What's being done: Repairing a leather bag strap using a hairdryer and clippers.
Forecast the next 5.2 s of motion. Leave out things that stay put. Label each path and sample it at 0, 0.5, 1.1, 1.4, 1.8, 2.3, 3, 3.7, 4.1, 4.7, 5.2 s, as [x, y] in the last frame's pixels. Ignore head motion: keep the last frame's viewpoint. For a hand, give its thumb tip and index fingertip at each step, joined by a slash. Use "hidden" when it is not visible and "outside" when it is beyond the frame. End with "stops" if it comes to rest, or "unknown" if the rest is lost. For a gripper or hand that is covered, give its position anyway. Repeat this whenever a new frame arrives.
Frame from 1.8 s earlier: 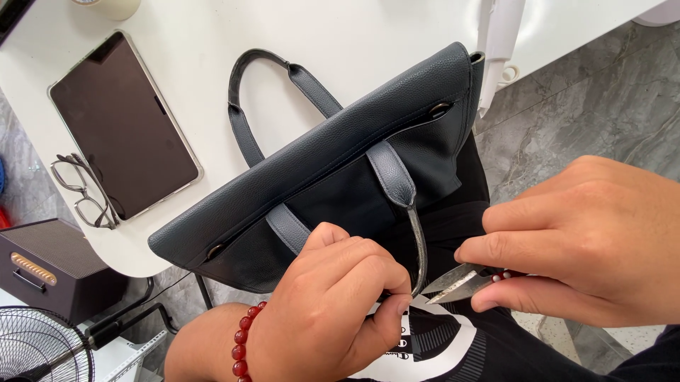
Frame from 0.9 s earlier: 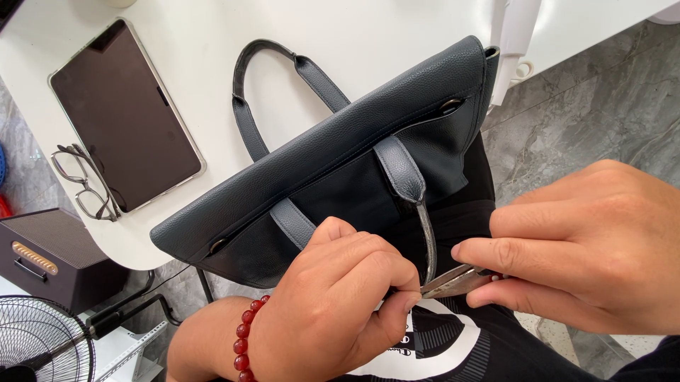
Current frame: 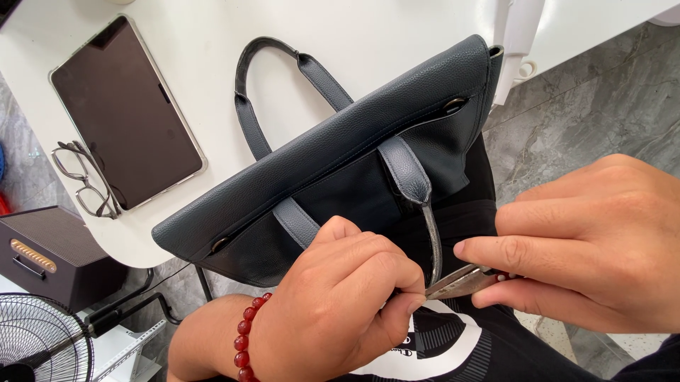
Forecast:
dark navy leather handbag: [331, 167] [331, 166] [336, 170] [341, 178] [341, 182] [338, 172] [350, 165] stops
red-handled thread clippers: [489, 275] [487, 276] [512, 248] [515, 218] [514, 221] [519, 255] [487, 267] [485, 263] [496, 248] [488, 261] [485, 260]
left hand: [409, 299]/[411, 292] [411, 294]/[410, 289] [404, 306]/[404, 302] [436, 339]/[418, 323] [417, 301]/[423, 278] [408, 289]/[406, 293] [417, 290]/[416, 292] [423, 291]/[422, 293] [418, 289]/[417, 292] [426, 290]/[422, 294] [421, 288]/[420, 291]
right hand: [498, 304]/[465, 250] [495, 304]/[466, 251] [516, 283]/[486, 228] [511, 257]/[484, 200] [514, 265]/[482, 202] [539, 289]/[498, 230] [502, 299]/[477, 258] [499, 295]/[478, 265] [514, 284]/[489, 251] [502, 293]/[475, 263] [499, 293]/[479, 265]

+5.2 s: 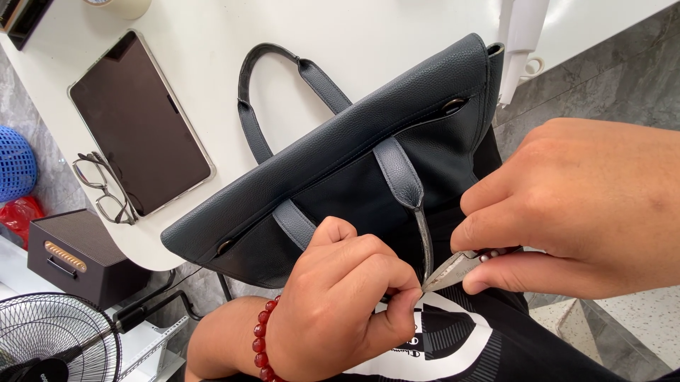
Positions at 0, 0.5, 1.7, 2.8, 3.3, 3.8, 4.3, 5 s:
dark navy leather handbag: [331, 166] [334, 170] [312, 180] [309, 181] [305, 185] [301, 189] [306, 187] [304, 181]
red-handled thread clippers: [478, 255] [494, 203] [499, 203] [474, 273] [464, 277] [481, 250] [453, 267] [503, 207]
left hand: [407, 287]/[403, 292] [399, 296]/[393, 297] [403, 303]/[396, 271] [407, 310]/[361, 327] [409, 315]/[361, 327] [406, 323]/[356, 333] [407, 321]/[357, 330] [403, 295]/[410, 274]
right hand: [491, 289]/[473, 260] [488, 253]/[475, 205] [491, 257]/[479, 201] [461, 279]/[440, 283] [450, 278]/[417, 280] [471, 254]/[434, 266] [450, 276]/[433, 278] [501, 250]/[468, 201]

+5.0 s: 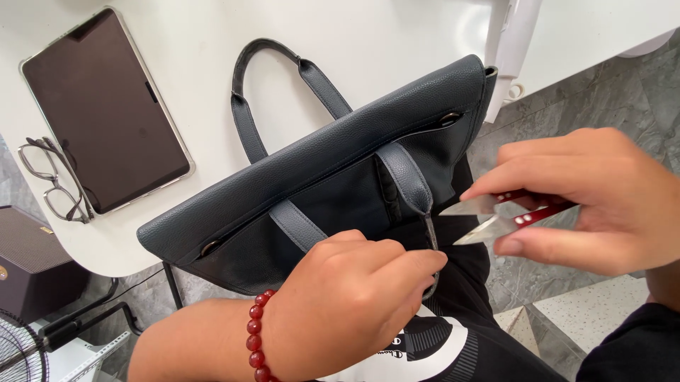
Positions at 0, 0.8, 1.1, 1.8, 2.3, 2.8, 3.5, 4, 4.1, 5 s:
dark navy leather handbag: [327, 170] [345, 165] [345, 166] [350, 163] [353, 164] [358, 159] [359, 169] [341, 177] [340, 174] [319, 182]
red-handled thread clippers: [510, 209] [510, 259] [513, 261] [494, 273] [482, 274] [466, 279] [514, 194] [517, 190] [499, 207] [473, 271]
left hand: [421, 288]/[432, 266] [409, 273]/[413, 277] [417, 280]/[418, 280] [419, 277]/[421, 279] [419, 284]/[419, 281] [422, 283]/[425, 280] [430, 309]/[441, 301] [421, 320]/[427, 303] [427, 312]/[418, 297] [402, 295]/[381, 298]
right hand: [506, 250]/[477, 202] [521, 292]/[492, 231] [528, 295]/[494, 240] [508, 301]/[483, 249] [500, 303]/[483, 261] [510, 293]/[492, 267] [509, 232]/[496, 174] [496, 238]/[503, 188] [466, 258]/[487, 214] [432, 308]/[464, 275]

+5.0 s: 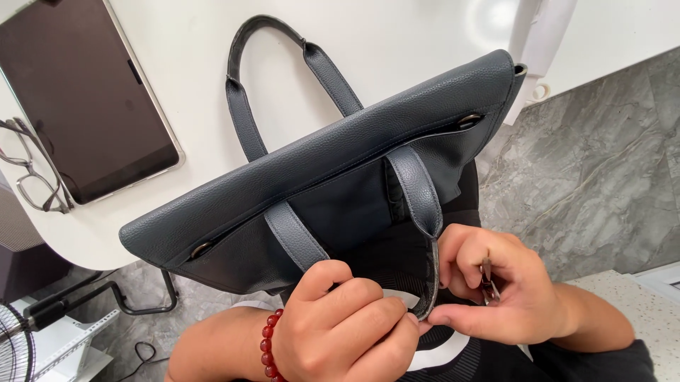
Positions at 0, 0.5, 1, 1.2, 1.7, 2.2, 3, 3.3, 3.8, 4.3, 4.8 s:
dark navy leather handbag: [329, 178] [330, 180] [337, 179] [340, 182] [333, 188] [336, 186] [335, 189] [319, 199] [315, 208] [322, 204] [330, 211]
red-handled thread clippers: [488, 282] [515, 265] [494, 241] [503, 230] [496, 231] [495, 239] [501, 231] [497, 227] [493, 237] [511, 249] [620, 233]
left hand: [420, 313]/[401, 317] [422, 317]/[403, 319] [390, 305]/[389, 297] [374, 313]/[347, 278] [361, 295]/[361, 297] [362, 299]/[372, 302] [367, 297]/[352, 289] [370, 298]/[359, 293] [360, 291]/[367, 310] [372, 289]/[377, 304] [363, 300]/[377, 305]
right hand: [441, 317]/[478, 287] [458, 278]/[494, 274] [457, 270]/[471, 250] [468, 264]/[487, 245] [472, 258]/[493, 246] [468, 259]/[491, 249] [485, 253]/[499, 245] [497, 241]/[496, 234] [504, 255]/[492, 235] [497, 271]/[488, 235] [552, 228]/[553, 210]

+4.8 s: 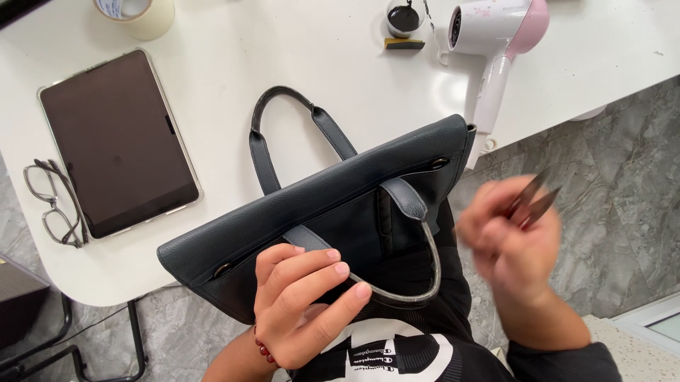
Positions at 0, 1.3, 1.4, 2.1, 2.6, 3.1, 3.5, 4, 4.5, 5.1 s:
dark navy leather handbag: [324, 212] [324, 228] [322, 235] [346, 290] [313, 304] [323, 296] [324, 291] [333, 283] [343, 275] [340, 277]
red-handled thread clippers: [525, 210] [559, 61] stops
left hand: [351, 290]/[365, 284] [234, 260]/[182, 235] [162, 226]/[145, 193] [297, 232]/[286, 193] [301, 260]/[290, 246] [304, 256]/[299, 246] [293, 234]/[289, 228] [289, 219]/[286, 214] [304, 228]/[296, 198] [305, 241]/[298, 205]
right hand: [490, 226]/[489, 214] [401, 249]/[414, 234] [411, 269]/[425, 256] [552, 344]/[545, 326] [393, 198]/[380, 166] [392, 203]/[385, 180] [401, 206]/[390, 193] [401, 216]/[394, 204] [404, 212]/[398, 168] [407, 210]/[389, 162]

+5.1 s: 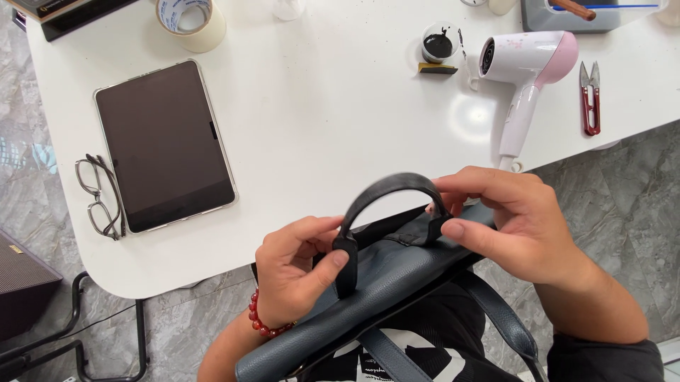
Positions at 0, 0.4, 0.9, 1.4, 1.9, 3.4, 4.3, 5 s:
dark navy leather handbag: [377, 289] [378, 302] [371, 317] [387, 330] [395, 340] [355, 331] [368, 319] [383, 315]
left hand: [341, 252]/[339, 217] [351, 269]/[349, 235] [392, 268]/[387, 221] [403, 278]/[401, 245] [409, 290]/[408, 255] [376, 257]/[388, 239] [364, 261]/[381, 239] [349, 245]/[363, 230]
right hand: [446, 229]/[433, 183] [441, 220]/[437, 195] [443, 239]/[435, 200] [447, 267]/[440, 227] [444, 285]/[445, 241] [375, 280]/[412, 211] [429, 238]/[413, 208] [460, 241]/[426, 200]

